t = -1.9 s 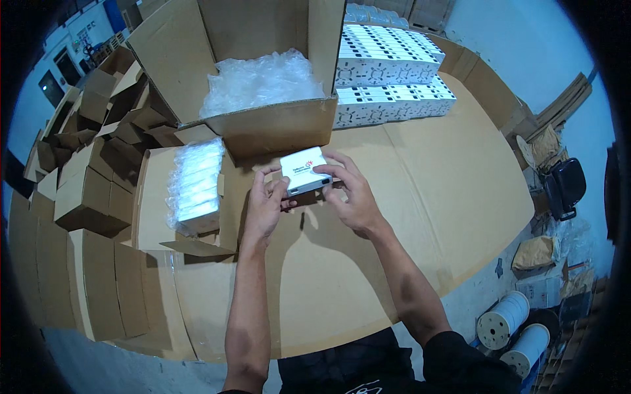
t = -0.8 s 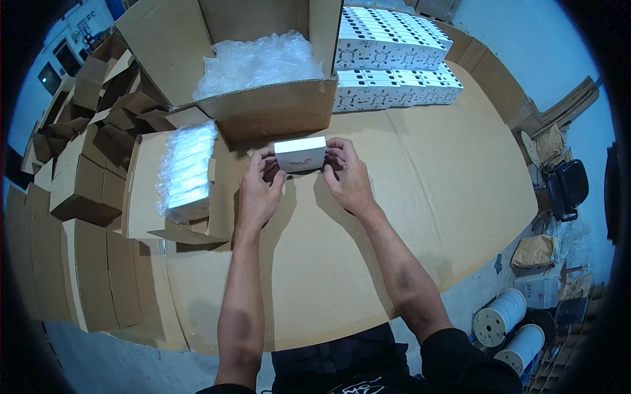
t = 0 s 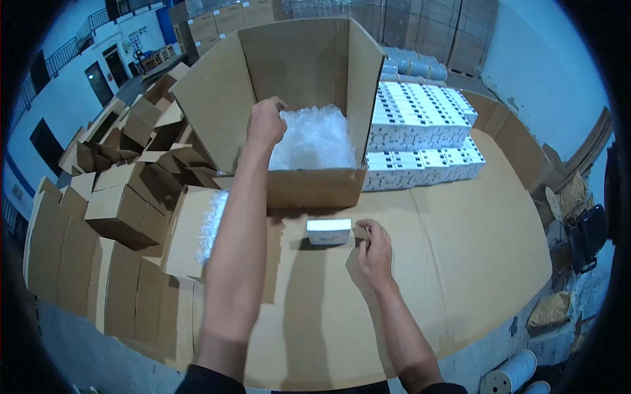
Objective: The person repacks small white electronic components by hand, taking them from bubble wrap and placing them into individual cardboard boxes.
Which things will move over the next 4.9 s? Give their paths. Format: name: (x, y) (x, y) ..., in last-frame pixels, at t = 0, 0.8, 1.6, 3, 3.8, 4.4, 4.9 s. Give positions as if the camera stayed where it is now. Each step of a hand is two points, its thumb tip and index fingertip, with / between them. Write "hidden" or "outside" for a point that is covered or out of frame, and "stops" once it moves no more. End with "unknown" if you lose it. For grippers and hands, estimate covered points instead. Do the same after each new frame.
clear plastic bag: hidden (287, 77) (336, 274) (332, 254) (348, 257) (327, 271) (326, 268)
left hand: (280, 116)/(282, 106) (272, 62)/(269, 65) (324, 254)/(326, 254) (327, 270)/(309, 244) (315, 259)/(318, 265) (302, 246)/(311, 251) (292, 241)/(301, 240)
right hand: (366, 242)/(363, 222) (368, 241)/(367, 224) (350, 259)/(352, 248) (365, 248)/(367, 254) (383, 241)/(378, 251) (349, 257)/(357, 263) (366, 245)/(359, 253)

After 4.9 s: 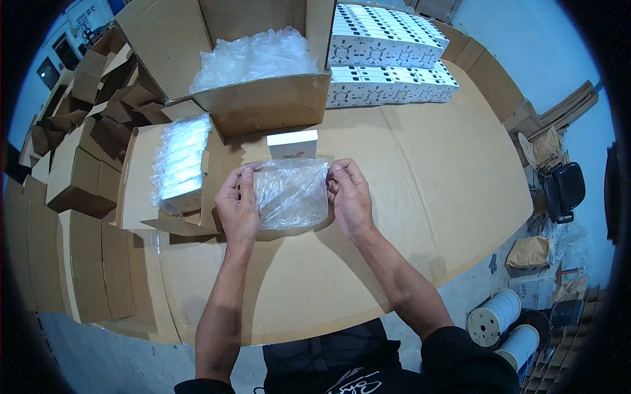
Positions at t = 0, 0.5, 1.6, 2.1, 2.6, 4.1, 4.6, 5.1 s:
small white electronic device with red logo: (293, 147) (293, 147) (293, 147) (293, 147) (293, 147) (293, 147) (293, 147) (325, 130)
clear plastic bag: (291, 194) (306, 172) (287, 188) (295, 198) (306, 197) (303, 196) (303, 191) (301, 189)
left hand: (248, 168)/(260, 167) (242, 178)/(252, 165) (251, 171)/(251, 171) (256, 175)/(260, 177) (312, 209)/(293, 181) (314, 225)/(297, 182) (308, 218)/(289, 179) (306, 215)/(289, 177)
right hand: (333, 164)/(327, 173) (336, 162)/(337, 164) (318, 174)/(315, 186) (328, 173)/(323, 188) (333, 166)/(327, 175) (314, 191)/(297, 176) (328, 150)/(327, 117) (344, 138)/(345, 116)

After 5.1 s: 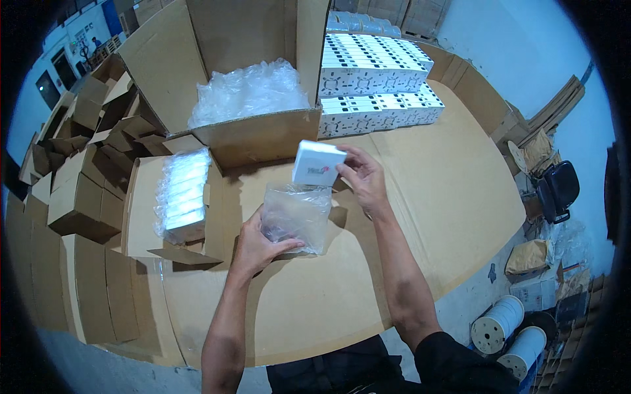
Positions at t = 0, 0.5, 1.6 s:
small white electronic device with red logo: (317, 164) (306, 161) (293, 203)
left hand: (303, 242)/(285, 207) (301, 240)/(283, 204) (282, 207)/(282, 203)
right hand: (336, 167)/(335, 146) (332, 169)/(341, 161) (316, 186)/(317, 180)

